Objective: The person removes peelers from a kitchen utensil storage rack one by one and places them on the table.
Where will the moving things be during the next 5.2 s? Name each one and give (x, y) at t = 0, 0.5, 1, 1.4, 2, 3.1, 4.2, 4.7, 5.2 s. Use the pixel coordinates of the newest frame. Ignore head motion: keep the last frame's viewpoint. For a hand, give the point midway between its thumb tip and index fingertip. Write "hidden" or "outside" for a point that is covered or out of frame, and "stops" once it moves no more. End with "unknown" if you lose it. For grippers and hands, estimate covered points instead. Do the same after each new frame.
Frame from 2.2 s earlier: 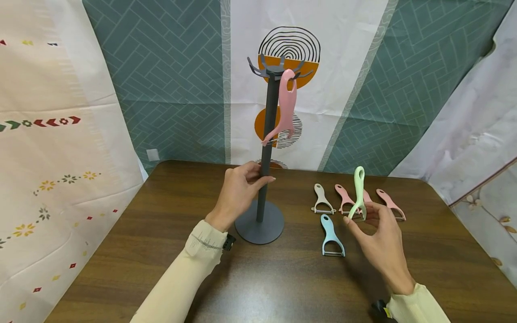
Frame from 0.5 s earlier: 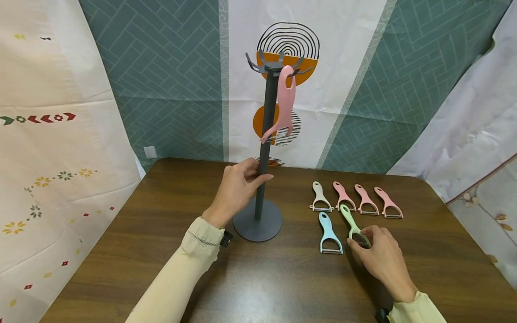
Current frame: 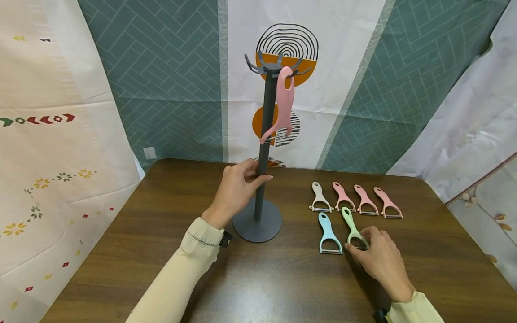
right hand: (352, 241) (353, 245) (354, 247) (351, 239) (346, 226) (328, 203) (318, 181) (312, 174) (307, 168)

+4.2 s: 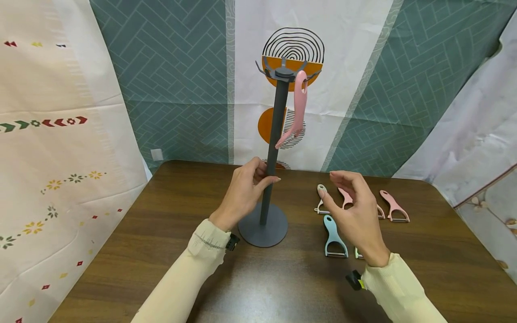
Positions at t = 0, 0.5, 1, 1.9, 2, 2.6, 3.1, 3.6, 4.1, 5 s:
pink peeler: (299, 109) (299, 109) (299, 109) (299, 109) (299, 109) (299, 109) (299, 109) (294, 97) (301, 99) (312, 96)
right hand: (324, 183) (318, 176) (313, 170) (305, 157) (304, 155) (296, 143) (290, 135) (284, 131) (288, 131) (300, 128)

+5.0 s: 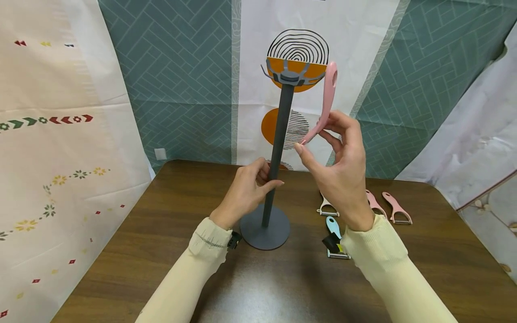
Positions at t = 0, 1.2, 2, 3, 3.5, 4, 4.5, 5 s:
pink peeler: (326, 104) (346, 136) (361, 156) (393, 179) (395, 191) (394, 200) (394, 208) (397, 217)
left hand: (275, 181) (275, 181) (275, 181) (275, 182) (276, 181) (278, 179) (277, 174) (279, 170)
right hand: (307, 130) (331, 158) (348, 173) (380, 196) (383, 206) (386, 214) (387, 222) (390, 231)

